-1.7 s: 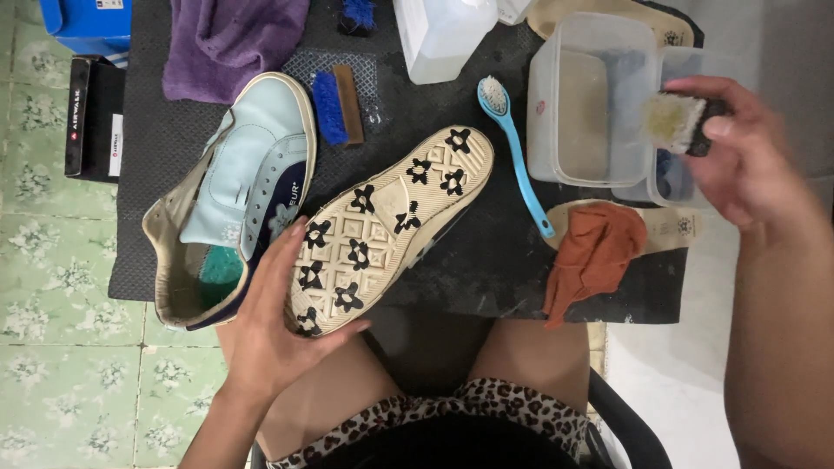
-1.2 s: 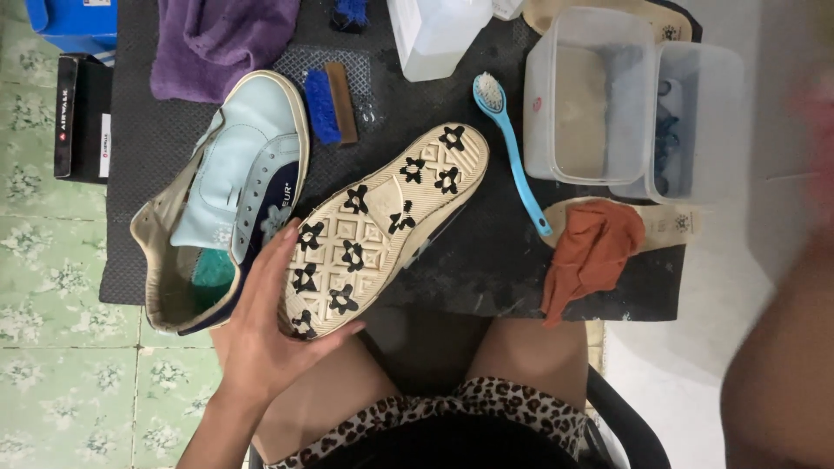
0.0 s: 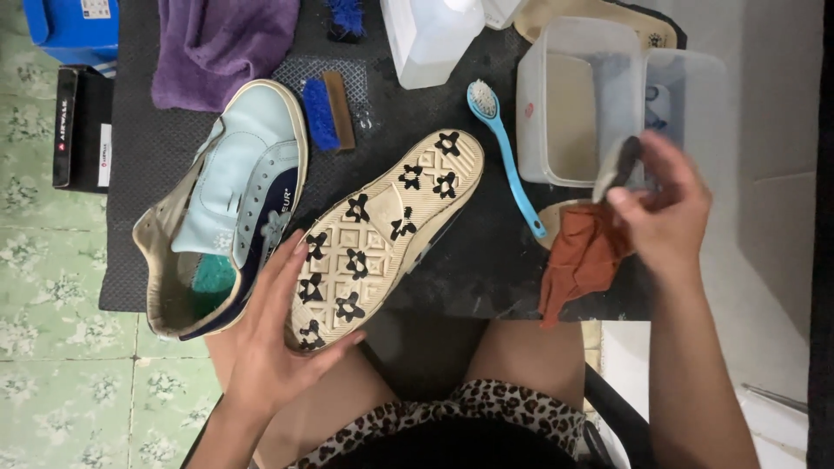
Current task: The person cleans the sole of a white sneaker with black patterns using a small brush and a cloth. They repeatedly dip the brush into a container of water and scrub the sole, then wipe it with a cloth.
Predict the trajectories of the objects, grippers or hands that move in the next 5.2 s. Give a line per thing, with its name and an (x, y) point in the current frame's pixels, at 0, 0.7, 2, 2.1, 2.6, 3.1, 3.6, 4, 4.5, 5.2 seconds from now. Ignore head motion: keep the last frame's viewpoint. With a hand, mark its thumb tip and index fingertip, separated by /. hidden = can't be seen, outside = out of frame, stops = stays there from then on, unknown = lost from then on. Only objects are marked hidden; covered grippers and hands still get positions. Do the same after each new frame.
sneaker with flower-patterned white sole: (380, 234) (385, 247) (397, 253) (394, 253) (398, 250) (394, 244) (403, 255) (405, 252) (412, 259) (420, 251)
dark block brush with pale bristles: (618, 169) (648, 220) (584, 248) (583, 248) (625, 251) (650, 276) (607, 254) (593, 252) (599, 256) (588, 249)
left hand: (362, 332)/(302, 246) (365, 339)/(302, 258) (368, 342)/(310, 261) (369, 342)/(312, 254) (373, 341)/(316, 257) (369, 335)/(312, 248) (379, 346)/(327, 258) (380, 343)/(329, 254) (382, 348)/(337, 258) (385, 344)/(340, 248)
right hand: (610, 188)/(643, 135) (621, 252)/(696, 180) (560, 269)/(607, 207) (551, 275)/(604, 209) (583, 278)/(681, 220) (599, 286)/(702, 242) (559, 279)/(632, 213) (529, 266)/(644, 242) (562, 295)/(623, 264) (554, 272)/(584, 230)

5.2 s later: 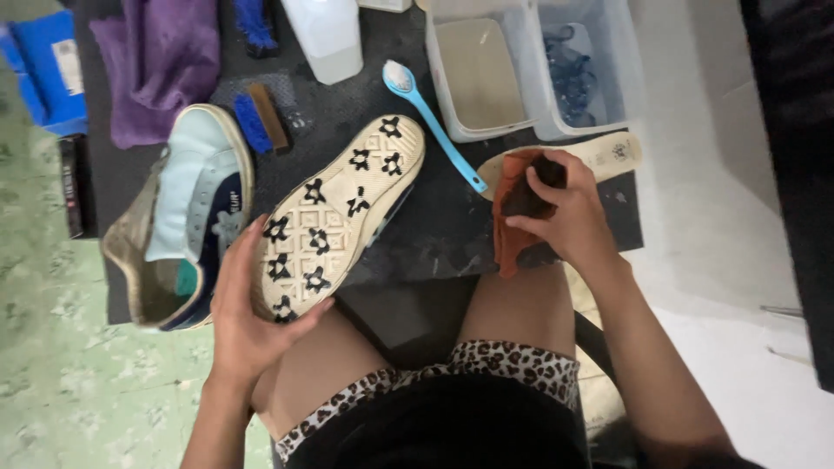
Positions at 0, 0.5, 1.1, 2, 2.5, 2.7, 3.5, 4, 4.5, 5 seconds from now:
sneaker with flower-patterned white sole: (340, 215) (344, 197) (352, 195) (367, 197) (370, 192) (373, 195) (372, 180) (368, 181) (369, 191) (368, 194)
dark block brush with pale bristles: (534, 190) (530, 189) (529, 186) (524, 190) (518, 188) (515, 184) (527, 189) (418, 183) (392, 169) (367, 223)
left hand: (331, 304)/(256, 222) (342, 285)/(264, 199) (351, 281)/(273, 187) (371, 289)/(291, 198) (362, 275)/(288, 187) (370, 280)/(297, 192) (370, 258)/(299, 173) (369, 267)/(299, 174) (364, 280)/(311, 185) (355, 269)/(290, 207)
right hand: (507, 220)/(526, 173) (511, 221)/(525, 158) (505, 219)/(522, 158) (504, 223)/(518, 160) (502, 222)/(514, 160) (500, 221)/(508, 160) (509, 223)/(514, 161) (398, 232)/(398, 155) (362, 203)/(370, 142) (341, 257)/(335, 204)

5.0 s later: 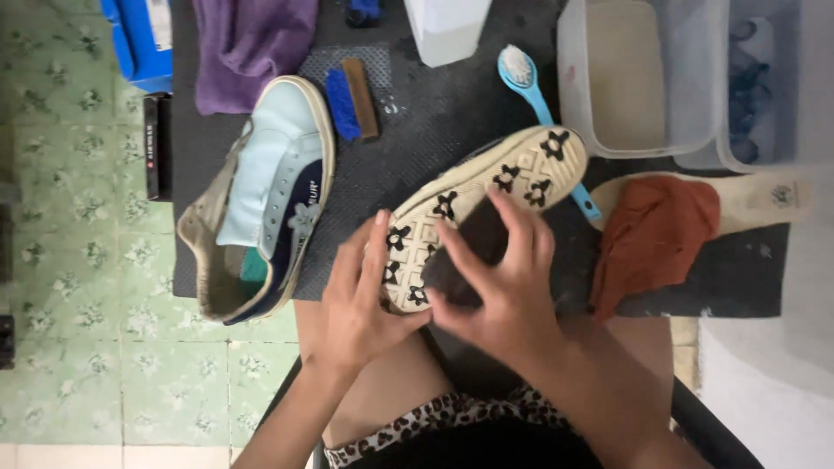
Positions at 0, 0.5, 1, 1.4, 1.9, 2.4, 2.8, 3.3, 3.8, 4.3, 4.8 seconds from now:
sneaker with flower-patterned white sole: (476, 215) (471, 207) (470, 206) (462, 213) (469, 209) (472, 195) (466, 207) (463, 205) (469, 201) (473, 200) (481, 194)
dark block brush with pale bristles: (469, 250) (507, 173) (446, 201) (513, 191) (460, 247) (411, 251) (465, 191) (514, 190) (569, 187) (440, 262) (422, 233)
left hand: (444, 299)/(383, 220) (456, 299)/(373, 217) (446, 312)/(353, 213) (439, 298)/(365, 209) (441, 307)/(358, 200) (432, 299)/(346, 192) (435, 298)/(318, 187) (416, 297)/(337, 190) (424, 292)/(375, 204) (435, 304)/(364, 205) (412, 310)/(330, 207)
right hand: (431, 284)/(436, 223) (453, 208)/(477, 145) (415, 167)/(461, 134) (473, 232)/(496, 160) (430, 319)/(410, 256) (376, 320)/(367, 261) (421, 213)/(413, 169) (475, 240)/(484, 173) (564, 204)/(579, 151) (422, 288)/(418, 250) (385, 206)/(399, 252)

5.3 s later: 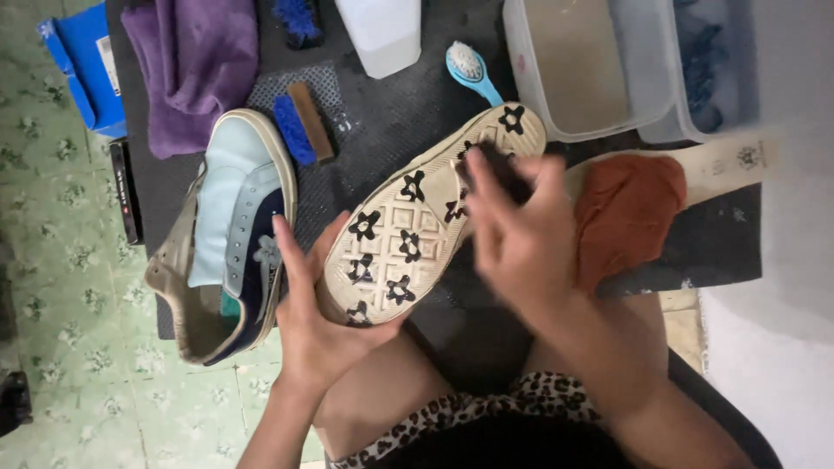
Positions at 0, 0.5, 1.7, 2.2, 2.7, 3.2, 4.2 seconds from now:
sneaker with flower-patterned white sole: (425, 215) (429, 221) (405, 242) (415, 249) (405, 242) (417, 237) (413, 242)
dark block brush with pale bristles: (495, 176) (494, 201) (559, 208) (516, 174) (730, 240) (728, 231) (721, 232)
rust-orange cloth: (627, 212) (627, 212) (627, 212) (627, 212) (627, 212) (627, 212) (485, 210)
left hand: (404, 306)/(270, 221) (404, 313)/(304, 231) (380, 331)/(298, 246) (392, 346)/(308, 255) (378, 332)/(275, 235) (393, 328)/(295, 229) (406, 327)/(297, 249)
right hand: (474, 193)/(477, 158) (473, 220)/(481, 187) (560, 217)/(570, 157) (478, 195)/(494, 150) (759, 239)/(769, 216) (754, 224)/(759, 204) (428, 263)/(420, 226)

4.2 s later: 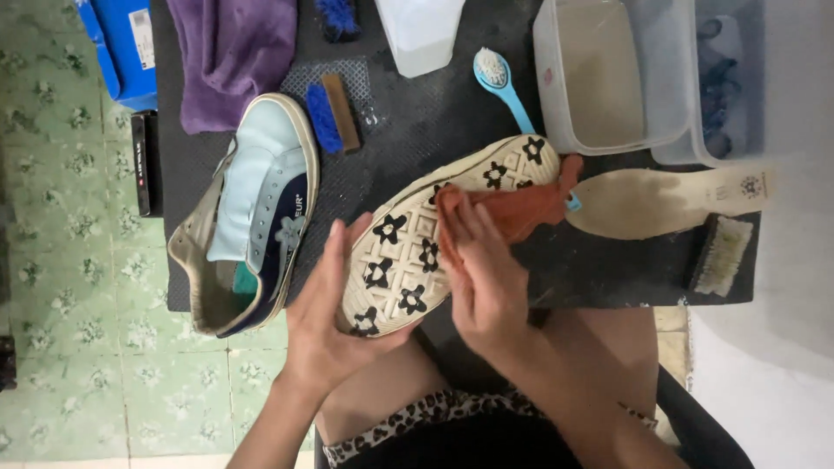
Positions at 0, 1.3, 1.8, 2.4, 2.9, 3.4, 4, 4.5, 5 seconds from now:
sneaker with flower-patterned white sole: (440, 234) (448, 239) (481, 234) (431, 268) (437, 264) (437, 260) (445, 267) (455, 285) (443, 270)
rust-orange cloth: (508, 211) (476, 192) (481, 266) (639, 310) (483, 247) (484, 219) (510, 239) (424, 197) (485, 232)
left hand: (424, 316)/(335, 229) (448, 334)/(331, 212) (489, 342)/(390, 214) (381, 277)/(322, 211) (361, 246)/(336, 202) (334, 239)/(332, 206) (485, 294)/(319, 173) (454, 299)/(401, 239) (461, 311)/(349, 213)
right hand: (451, 256)/(446, 220) (501, 202)/(492, 169) (427, 315)/(389, 301) (697, 232)/(661, 223) (399, 287)/(365, 257) (388, 301)/(350, 282) (544, 266)/(523, 230) (347, 277)/(354, 285) (516, 262)/(486, 215)

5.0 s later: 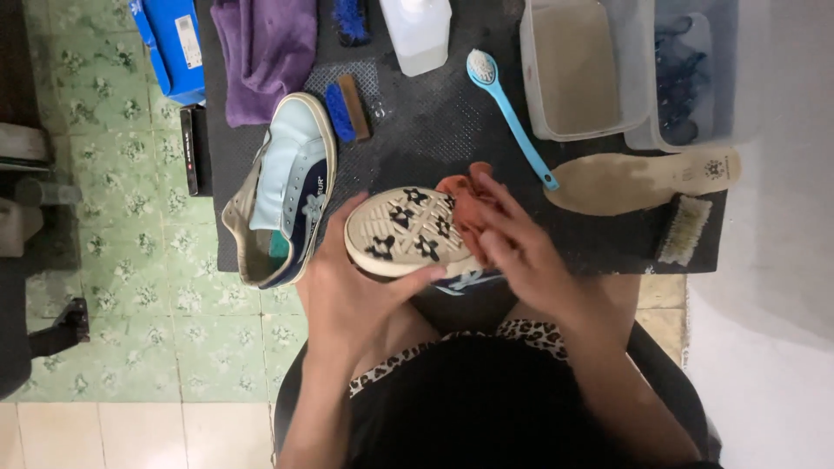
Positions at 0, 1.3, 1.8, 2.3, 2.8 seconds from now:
sneaker with flower-patterned white sole: (427, 238) (436, 266) (415, 234) (371, 248) (398, 226)
rust-orange cloth: (467, 211) (453, 216) (409, 224) (489, 198) (587, 203)
left hand: (439, 268)/(359, 196) (439, 326)/(416, 262) (423, 318)/(354, 241) (328, 289)/(271, 258) (353, 290)/(312, 259)
right hand: (484, 234)/(464, 197) (482, 230)/(448, 222) (419, 284)/(405, 262) (518, 229)/(501, 202) (713, 204)/(728, 178)

